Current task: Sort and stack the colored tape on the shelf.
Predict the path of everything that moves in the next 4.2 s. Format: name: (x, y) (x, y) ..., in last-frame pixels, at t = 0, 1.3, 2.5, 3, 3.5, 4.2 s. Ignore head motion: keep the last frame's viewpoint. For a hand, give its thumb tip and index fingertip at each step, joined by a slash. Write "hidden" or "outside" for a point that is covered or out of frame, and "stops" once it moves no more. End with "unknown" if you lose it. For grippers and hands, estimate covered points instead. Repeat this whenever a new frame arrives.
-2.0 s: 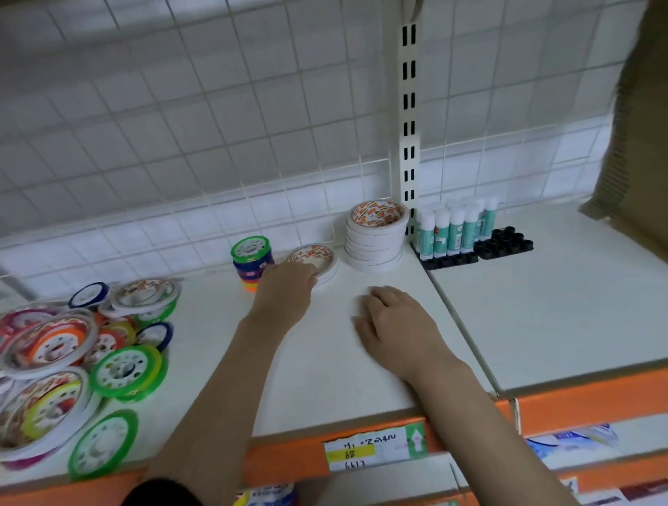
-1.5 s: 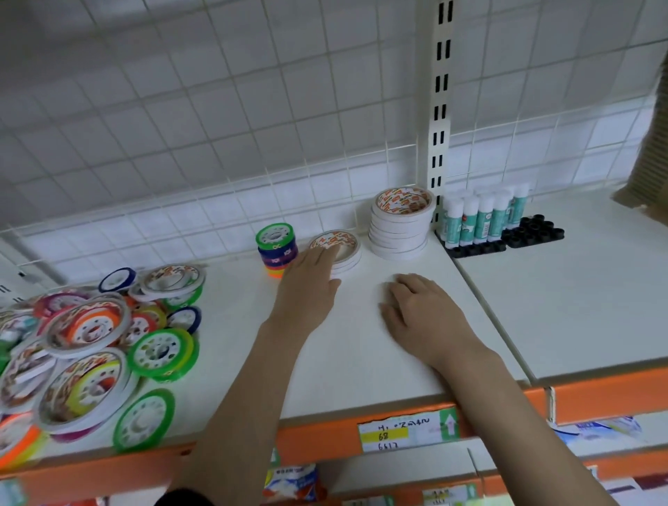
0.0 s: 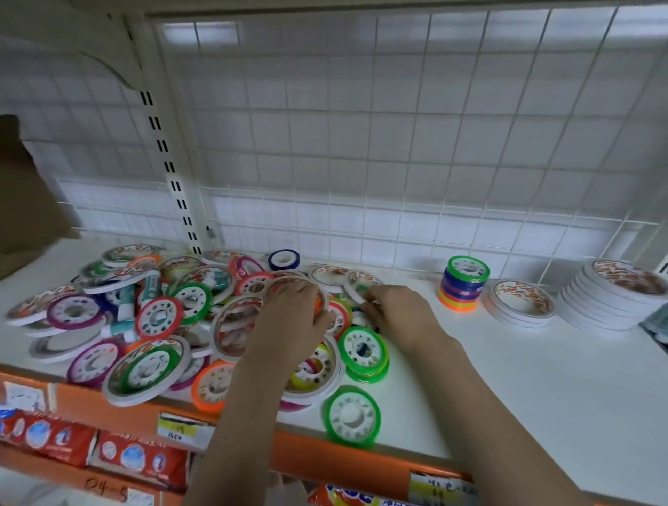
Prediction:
white tape roll with orange-printed core: (362, 286) (549, 288) (547, 299) hidden hidden hidden
white tape roll with orange-printed core: (293, 291) (437, 266) (533, 278) (526, 290) stops
left hand: (331, 305)/(318, 304) (436, 303)/(449, 289) (531, 305)/(550, 297) (542, 305)/(538, 297) (527, 340)/(519, 304) (359, 332)/(344, 324)
right hand: (362, 299)/(363, 298) (544, 304)/(525, 285) (590, 361)/(595, 349) (593, 372)/(597, 376) (592, 369)/(594, 373) (400, 330)/(399, 306)

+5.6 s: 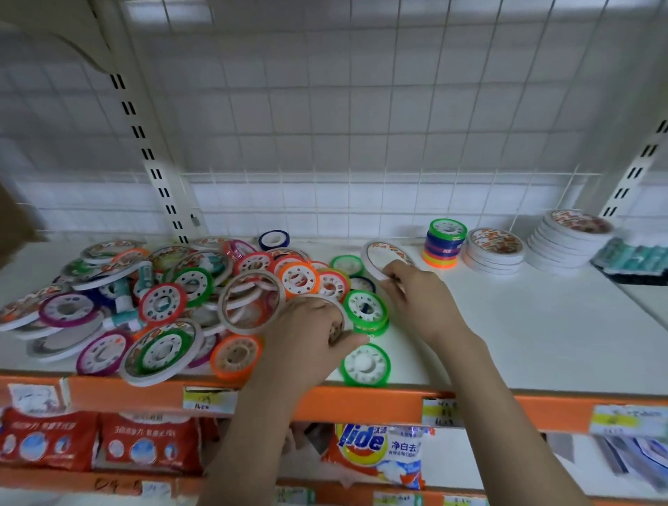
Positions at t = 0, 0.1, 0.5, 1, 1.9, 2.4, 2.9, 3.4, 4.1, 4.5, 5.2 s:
white tape roll with orange-printed core: (387, 260) (392, 266) (405, 287) (522, 298) (645, 304) (599, 265) (516, 223) (505, 231) stops
white tape roll with orange-printed core: (317, 317) (315, 320) (321, 307) (438, 277) (515, 237) (502, 241) (502, 241) hidden hidden hidden hidden
left hand: (372, 331)/(334, 337) (365, 335)/(335, 333) (346, 310)/(339, 326) (451, 305)/(440, 310) (526, 241)/(515, 238) (506, 263)/(496, 240) (436, 276)/(422, 266) (437, 274)/(422, 267) (441, 276)/(425, 265) (423, 292)/(411, 279) (341, 304)/(329, 309)
right hand: (384, 277)/(382, 271) (388, 284)/(386, 277) (403, 306)/(399, 295) (525, 320)/(517, 308) (662, 323)/(640, 310) (614, 284)/(589, 276) (526, 234)/(510, 225) (507, 245)/(493, 237) (489, 302)/(483, 286) (447, 318)/(442, 298) (374, 330)/(371, 308)

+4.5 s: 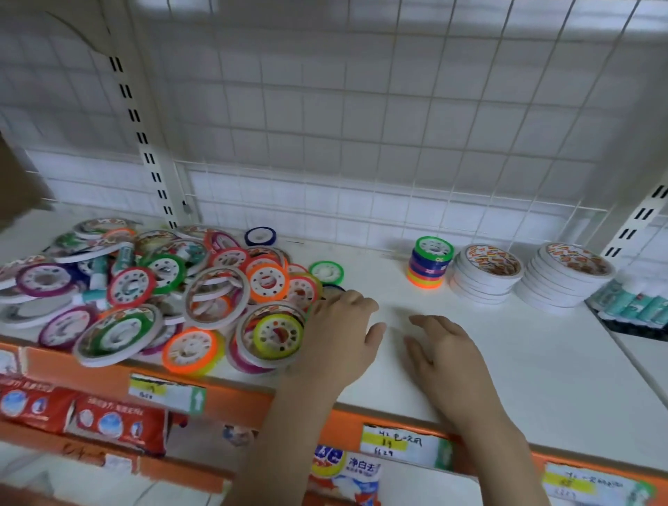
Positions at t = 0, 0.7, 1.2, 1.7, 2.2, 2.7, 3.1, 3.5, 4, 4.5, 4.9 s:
white tape roll with orange-printed core: (271, 334) (274, 336) (278, 319) (308, 257) (323, 246) (322, 258) (344, 249) (459, 228) (499, 248) (494, 257) (495, 258)
green tape spool: (326, 319) (329, 318) (374, 316) (429, 276) (439, 234) (426, 241) stops
left hand: (384, 312)/(378, 296) (294, 313)/(284, 316) (311, 328)/(279, 342) (327, 278)/(319, 285) (342, 263)/(327, 277) (341, 276)/(331, 281) (362, 267)/(349, 276) (464, 251)/(463, 248) (506, 265)/(501, 263) (513, 282)/(493, 270) (443, 280)/(436, 258)
right hand: (409, 342)/(410, 320) (332, 343)/(333, 320) (374, 344)/(372, 320) (423, 292)/(425, 275) (441, 240)/(439, 232) (441, 246)/(429, 242) (445, 249)/(428, 240) (508, 288)/(497, 268) (546, 319)/(541, 305) (536, 318)/(529, 302) (492, 309)/(484, 286)

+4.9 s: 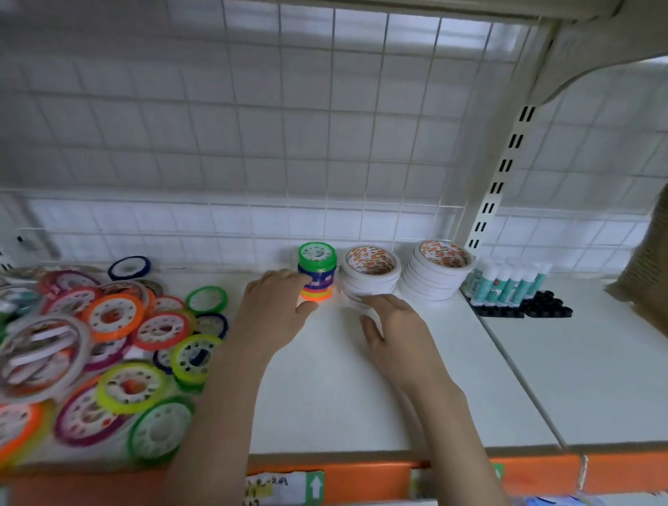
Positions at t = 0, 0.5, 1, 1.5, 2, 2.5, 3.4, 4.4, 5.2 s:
yellow tape spool: (196, 358) (196, 358) (201, 350) (244, 330) (292, 256) (305, 250) (313, 250) hidden (314, 258)
pinkish-red tape spool: (162, 330) (162, 330) (158, 332) (167, 327) (169, 303) (169, 299) (266, 269) (322, 248) (309, 249)
left hand: (317, 293)/(313, 270) (156, 323)/(159, 303) (151, 339)/(157, 317) (156, 337)/(167, 344) (164, 305)/(182, 287) (167, 307)/(178, 299) (263, 280)/(271, 271) (315, 250)/(322, 251) (202, 304)/(201, 287)
right hand: (366, 316)/(359, 293) (206, 356)/(210, 339) (203, 364)/(208, 352) (248, 340)/(247, 328) (301, 266)/(298, 261) (318, 254)/(313, 252) (320, 275)/(314, 241) (361, 342)/(364, 314) (238, 336)/(239, 304)

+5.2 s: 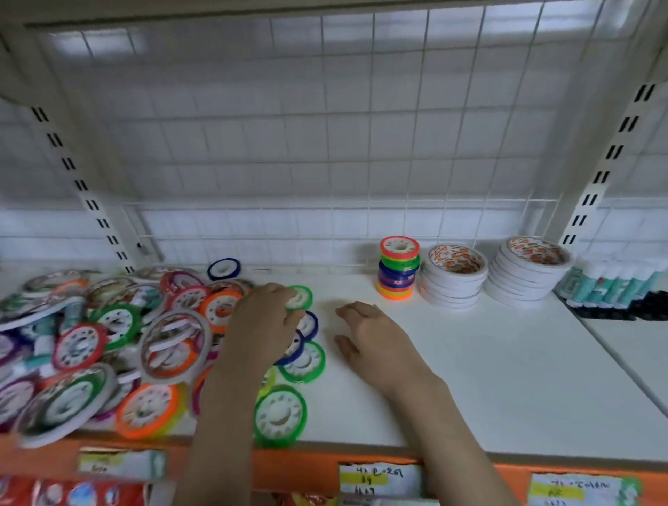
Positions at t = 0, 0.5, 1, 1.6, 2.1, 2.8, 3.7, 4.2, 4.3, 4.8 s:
pale yellow tape spool: (274, 323) (274, 323) (264, 321) (324, 296) (401, 238) (400, 247) stops
orange tape spool: (222, 309) (227, 306) (224, 290) (276, 292) (309, 289) (338, 278) (407, 238) (402, 241) stops
left hand: (301, 301)/(296, 285) (243, 324)/(201, 335) (225, 304)/(219, 290) (279, 301)/(274, 282) (311, 299)/(306, 284) (341, 288)/(335, 271) (408, 240)/(411, 222) (371, 283)/(364, 252) (345, 290)/(336, 263) (241, 305)/(235, 297)
right hand: (336, 331)/(332, 302) (281, 329)/(281, 306) (271, 330)/(274, 315) (328, 312)/(327, 296) (410, 249)/(408, 234) (415, 271)/(413, 255) (431, 327)/(431, 323) (404, 324)/(404, 307) (387, 322)/(385, 306) (285, 342)/(275, 321)

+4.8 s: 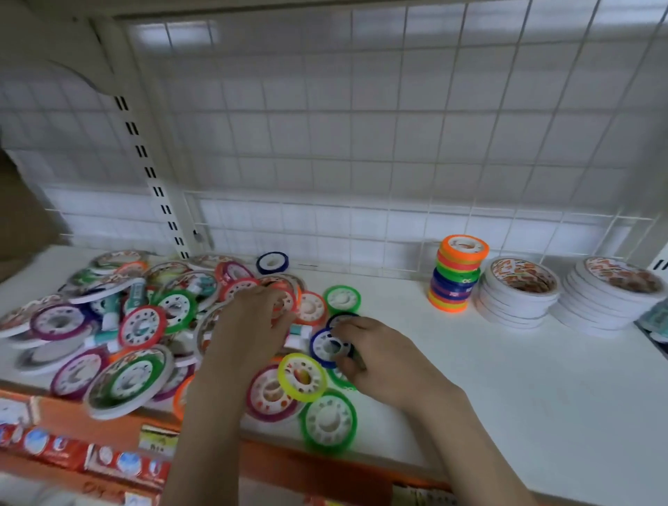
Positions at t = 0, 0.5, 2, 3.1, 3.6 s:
dark blue tape spool: (330, 347) (341, 329) (461, 240) (461, 246) (461, 246)
pinkish-red tape spool: (280, 302) (280, 299) (369, 297) (472, 239) (467, 236)
left hand: (295, 303)/(287, 294) (291, 305)/(278, 304) (375, 306)/(365, 286) (477, 252)/(463, 234) (397, 328)/(383, 297)
right hand: (337, 346)/(327, 323) (338, 339)/(340, 329) (477, 250)/(476, 241) (504, 365)/(502, 378) (434, 338)/(427, 315)

